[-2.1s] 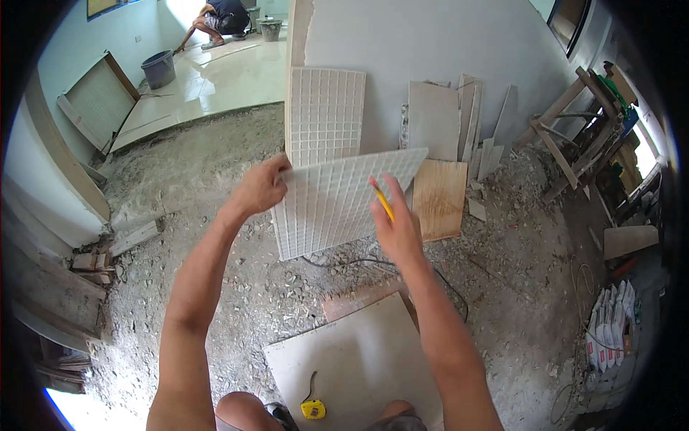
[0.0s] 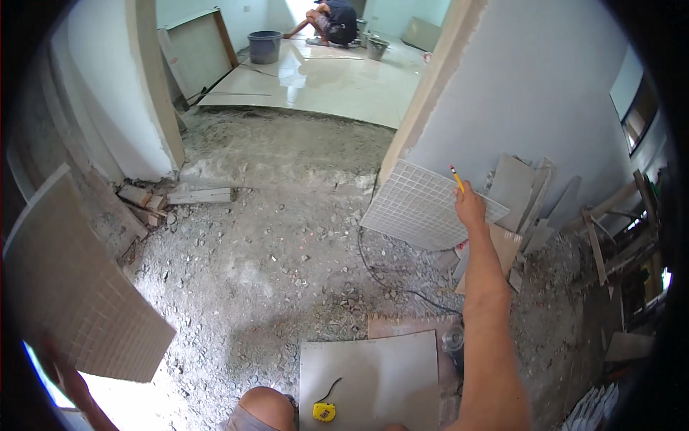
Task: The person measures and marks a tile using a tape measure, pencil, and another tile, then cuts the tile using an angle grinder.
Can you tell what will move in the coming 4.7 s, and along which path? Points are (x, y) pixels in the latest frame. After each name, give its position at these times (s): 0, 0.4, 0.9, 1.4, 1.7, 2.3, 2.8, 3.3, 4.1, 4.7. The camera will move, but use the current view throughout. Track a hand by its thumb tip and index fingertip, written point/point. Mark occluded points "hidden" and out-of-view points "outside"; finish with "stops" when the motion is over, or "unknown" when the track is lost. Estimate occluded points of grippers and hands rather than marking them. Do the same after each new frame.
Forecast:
square grid-backed tile: (425, 207) (426, 201) (394, 213) stops
narrow grid-backed tile: hidden (93, 321) (157, 291) (337, 415) (308, 378) (343, 405) (328, 406) (314, 398) (327, 397) (331, 397)
yellow pencil: (459, 181) (454, 188) (428, 383) outside outside outside outside outside outside outside
right hand: (456, 189)/(463, 185) (450, 198)/(460, 183) (418, 385)/(414, 384) outside outside outside outside outside outside outside

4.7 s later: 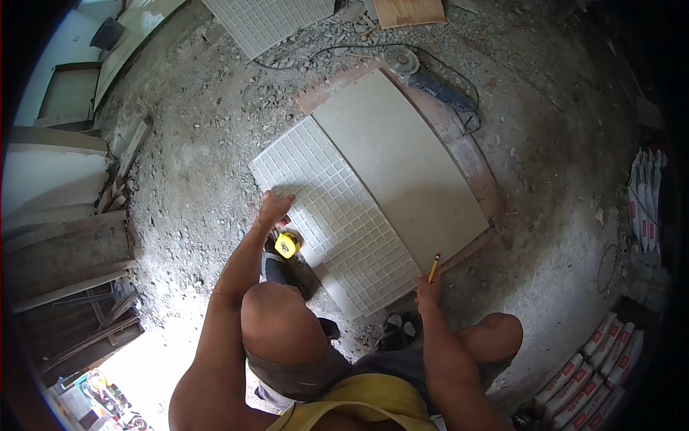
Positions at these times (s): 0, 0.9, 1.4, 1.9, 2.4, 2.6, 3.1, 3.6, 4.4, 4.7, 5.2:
narrow grid-backed tile: (334, 215) (338, 220) (340, 221) (342, 221) (344, 222) (343, 222) (344, 222) (345, 225) (344, 226) (346, 222) (341, 214)
yellow pencil: (434, 268) (438, 276) (437, 276) (438, 277) (439, 277) (439, 277) (437, 280) (441, 279) (438, 275) (455, 273) (406, 161)
left hand: (293, 194)/(274, 199) (305, 165)/(291, 128) (307, 166)/(292, 129) (308, 167)/(294, 129) (310, 167)/(297, 130) (311, 167)/(297, 130) (310, 167)/(295, 129) (310, 165)/(295, 129) (312, 162)/(304, 136) (328, 178)/(314, 149) (362, 222)/(339, 174)
right hand: (418, 274)/(423, 276) (418, 278)/(424, 283) (421, 280)/(424, 283) (422, 279)/(426, 283) (422, 280)/(426, 285) (422, 280)/(426, 285) (419, 281)/(424, 287) (422, 279)/(428, 284) (423, 277)/(427, 283) (446, 269)/(446, 276) (394, 155)/(391, 161)

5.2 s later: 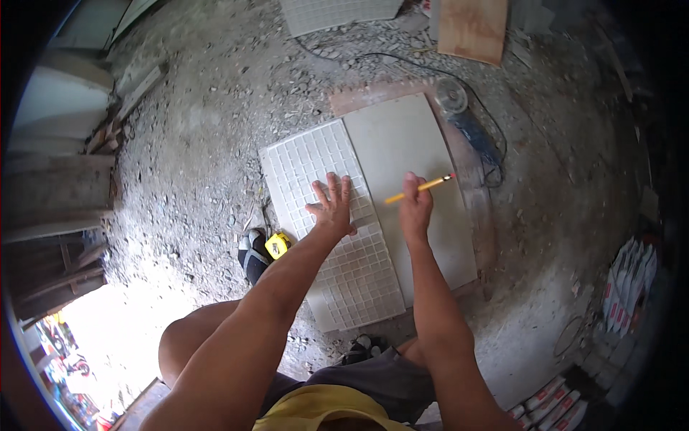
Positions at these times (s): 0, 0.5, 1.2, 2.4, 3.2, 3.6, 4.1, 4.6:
narrow grid-backed tile: (336, 221) (338, 223) (341, 223) (337, 225) (343, 224) (338, 224) (337, 223) (321, 214)
yellow pencil: (420, 189) (389, 194) (396, 205) (415, 308) (360, 118) (405, 246) (405, 289) (381, 293)
left hand: (354, 234)/(345, 178) (352, 221)/(347, 181) (355, 227)/(349, 179) (354, 232)/(346, 177) (353, 227)/(348, 180) (353, 231)/(347, 178) (345, 239)/(326, 204) (316, 298)/(308, 295)
right hand: (411, 180)/(404, 184) (375, 180)/(377, 187) (379, 196)/(384, 203) (406, 301)/(412, 306) (345, 112)/(350, 118) (390, 237)/(393, 241) (402, 302)/(409, 296) (374, 301)/(378, 297)

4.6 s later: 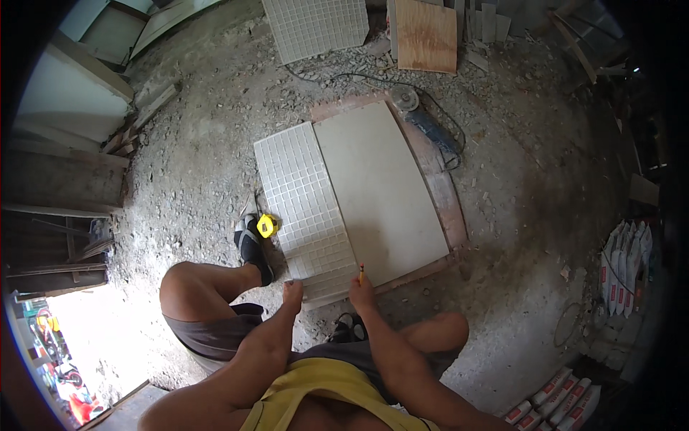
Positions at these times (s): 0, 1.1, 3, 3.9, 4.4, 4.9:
narrow grid-backed tile: (307, 210) (313, 161) outside (318, 43) stops
yellow pencil: (361, 276) (400, 175) hidden hidden hidden hidden
left hand: (302, 283)/(295, 283) (283, 208)/(285, 211) outside (185, 142)/(184, 137) (225, 184)/(223, 170) (200, 280)/(196, 265)
right hand: (354, 283)/(359, 281) (382, 190)/(379, 195) unknown

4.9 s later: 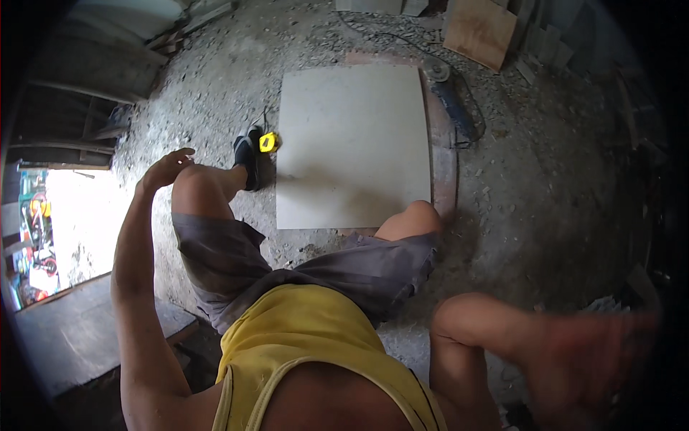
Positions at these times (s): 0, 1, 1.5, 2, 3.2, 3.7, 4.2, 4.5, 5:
large smooth beige tile: (353, 148) (353, 148) (353, 148) (353, 148) (332, 74) outside (337, 66) (325, 131) (345, 142)
yellow pencil: hidden hidden (299, 210) (266, 177) stops
left hand: (192, 162)/(194, 150) (237, 161)/(238, 152) (241, 213)/(241, 206) (231, 204)/(232, 200) (314, 10)/outside unknown

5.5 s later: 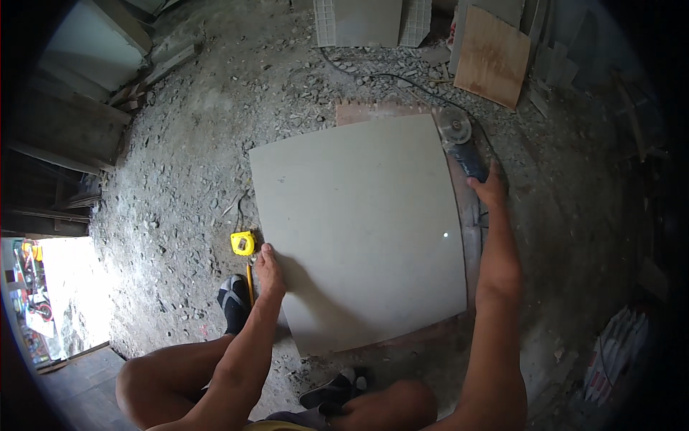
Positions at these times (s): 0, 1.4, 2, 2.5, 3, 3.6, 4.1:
large smooth beige tile: (361, 232) (392, 216) (390, 228) stops
blue corded angle grinder: (466, 153) hidden hidden (571, 345) (501, 314) (445, 305) (435, 324)
left hand: (263, 244)/(275, 253) (298, 215)/(288, 213) (250, 91)/(260, 94) (196, 187)/(204, 188) (259, 243)/(255, 218) (357, 300)/(375, 289) (381, 367)/(395, 344)

